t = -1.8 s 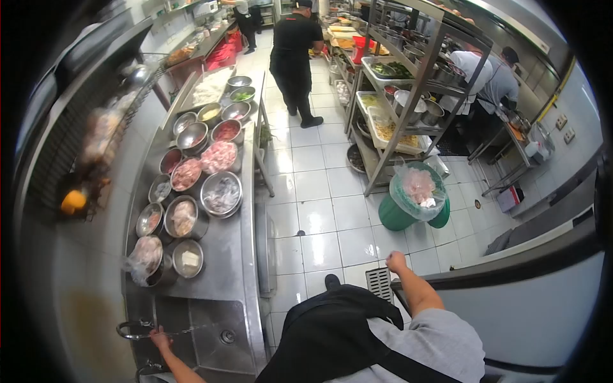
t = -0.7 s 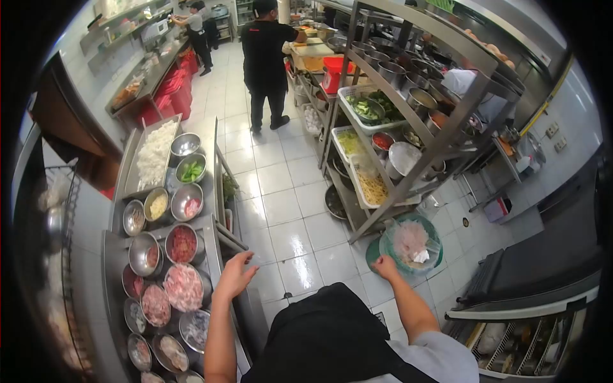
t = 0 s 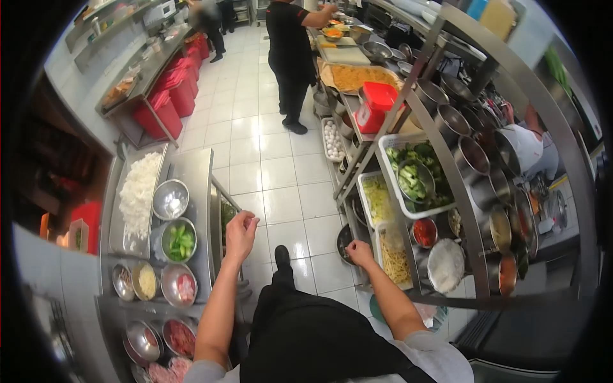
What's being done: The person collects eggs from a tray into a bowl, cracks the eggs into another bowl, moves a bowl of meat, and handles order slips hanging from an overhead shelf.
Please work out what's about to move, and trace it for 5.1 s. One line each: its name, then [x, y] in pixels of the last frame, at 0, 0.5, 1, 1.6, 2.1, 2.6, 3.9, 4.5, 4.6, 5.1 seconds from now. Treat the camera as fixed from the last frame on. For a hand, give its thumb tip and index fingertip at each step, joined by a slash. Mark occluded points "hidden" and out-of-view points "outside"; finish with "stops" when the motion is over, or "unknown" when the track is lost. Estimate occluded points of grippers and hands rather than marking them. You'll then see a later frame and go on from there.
steel mixing bowl: hidden [365, 83] [372, 87] [370, 82] [301, 52] [284, 121] [304, 137] stops
left hand: [257, 217]/[254, 216] [326, 108]/[326, 110] [362, 95]/[355, 93] [367, 84]/[365, 80] [292, 60]/[294, 59] [275, 133]/[278, 132] [298, 140]/[302, 139] stops
right hand: [347, 246]/[351, 245] [355, 216]/[358, 216] [347, 176]/[349, 177] [327, 152]/[330, 154] [310, 142]/[314, 144] [323, 140]/[336, 140] [329, 140]/[334, 136] [329, 141]/[334, 136] [331, 141]/[336, 137] [307, 137]/[311, 134]

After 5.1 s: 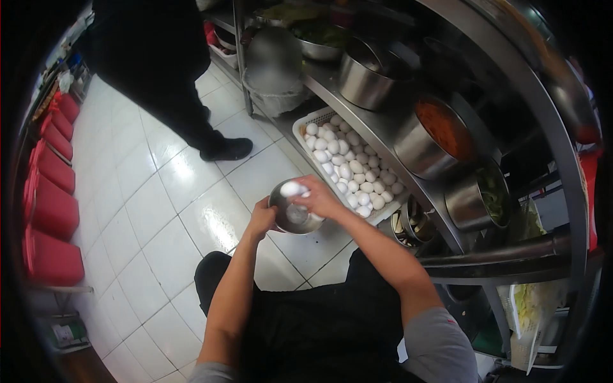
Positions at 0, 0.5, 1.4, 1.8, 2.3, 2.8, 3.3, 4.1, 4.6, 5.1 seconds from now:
right hand: [293, 195]/[294, 179] [310, 166]/[312, 145] [334, 153]/[337, 143] [305, 210]/[296, 197] [309, 209]/[298, 195] [312, 193]/[312, 184] [310, 209]/[304, 194] [309, 213]/[297, 198] [301, 216]/[289, 201] [302, 213]/[288, 200]

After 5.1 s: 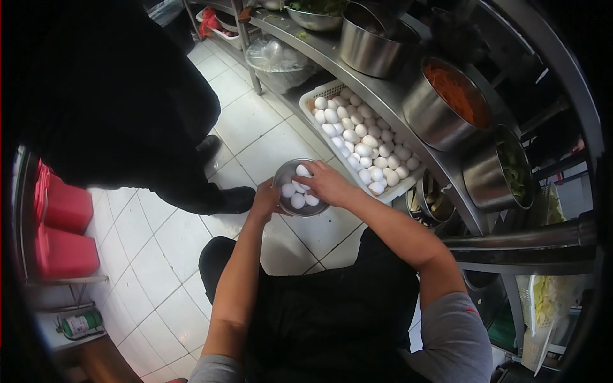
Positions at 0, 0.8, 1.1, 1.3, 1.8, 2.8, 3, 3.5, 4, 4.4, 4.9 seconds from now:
steel mixing bowl: [302, 188] [300, 187] [297, 187] [297, 187] [299, 186] [258, 276] hidden hidden hidden hidden hidden
left hand: [282, 186]/[288, 177] [276, 186]/[283, 177] [274, 186]/[280, 177] [274, 187]/[279, 176] [277, 188]/[281, 178] [159, 301]/[175, 244] unknown
right hand: [311, 190]/[295, 176] [329, 163]/[324, 148] [365, 142]/[370, 126] [363, 157]/[365, 136] [364, 155]/[370, 142] unknown

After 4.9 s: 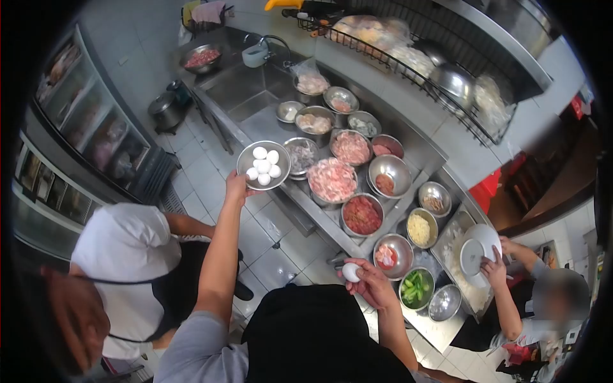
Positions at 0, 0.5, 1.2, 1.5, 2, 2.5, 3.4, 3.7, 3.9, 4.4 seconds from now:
steel mixing bowl: [263, 166] [259, 136] [274, 121] [275, 117] [256, 107] [258, 124] stops
white egg: [351, 272] [317, 184] [289, 162] [279, 154] [267, 145] [231, 109] [240, 110] [248, 117] [251, 118] hidden
left hand: [248, 174]/[248, 166] [243, 139]/[244, 136] [270, 124]/[282, 111] [268, 121]/[285, 114] [249, 106]/[258, 99] [240, 107]/[244, 110] [237, 108]/[246, 109] [248, 116]/[255, 120] [250, 118]/[256, 121] [260, 125]/[263, 125]
right hand: [360, 267]/[348, 258] [314, 171]/[312, 175] [266, 144]/[274, 129] [270, 151]/[275, 138] [265, 140]/[271, 141] [227, 109]/[236, 107] [245, 110]/[246, 113] [244, 115]/[253, 116] [246, 116]/[254, 117] [250, 119]/[259, 119]

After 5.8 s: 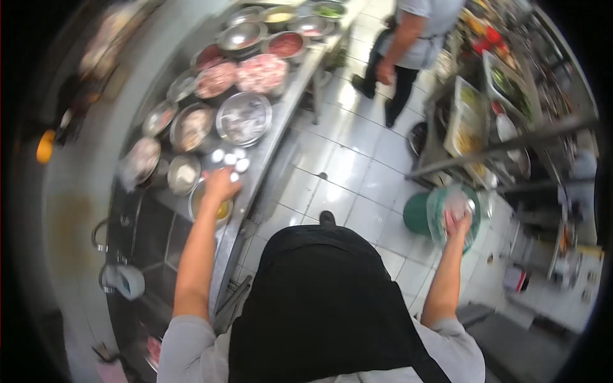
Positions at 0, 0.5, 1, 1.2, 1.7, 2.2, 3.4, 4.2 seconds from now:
white egg: hidden [207, 240] [207, 253] [209, 244] [202, 222] hidden [312, 191] hidden
white egg: [242, 165] [242, 165] [242, 165] [242, 165] [242, 165] [242, 165] hidden [214, 230]
left hand: [238, 181]/[232, 167] [196, 234]/[203, 232] [199, 262]/[199, 255] [196, 258]/[191, 244] [201, 223]/[202, 215] [205, 208]/[206, 206] [245, 166]/[242, 153] [208, 228]/[210, 220]
right hand: [463, 202]/[458, 199] [209, 252]/[195, 236] [212, 254]/[201, 244] [208, 243]/[206, 236] [202, 225]/[202, 213] [206, 213]/[202, 205] [316, 183]/[312, 183] [271, 215]/[265, 198]

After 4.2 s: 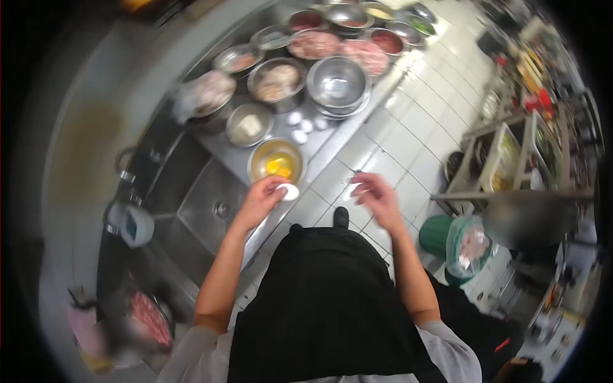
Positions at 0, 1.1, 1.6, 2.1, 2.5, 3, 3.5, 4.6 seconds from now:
white egg: [288, 191] [258, 209] [270, 177] [268, 169] [267, 162] [390, 164] hidden hidden
white egg: [299, 137] [299, 137] [299, 137] [299, 137] [299, 137] [297, 131] [294, 123] [252, 207]
left hand: [285, 187]/[287, 180] [249, 211]/[251, 195] [269, 176]/[274, 169] [280, 163]/[281, 165] [271, 164]/[266, 150] [306, 138]/[297, 125] [306, 131]/[295, 117] [245, 216]/[240, 200]
right hand: [365, 193]/[363, 175] [263, 200]/[261, 200] [271, 182]/[273, 171] [275, 173]/[276, 159] [287, 163]/[272, 149] [389, 171]/[386, 157] [470, 213]/[470, 211] [253, 201]/[250, 197]

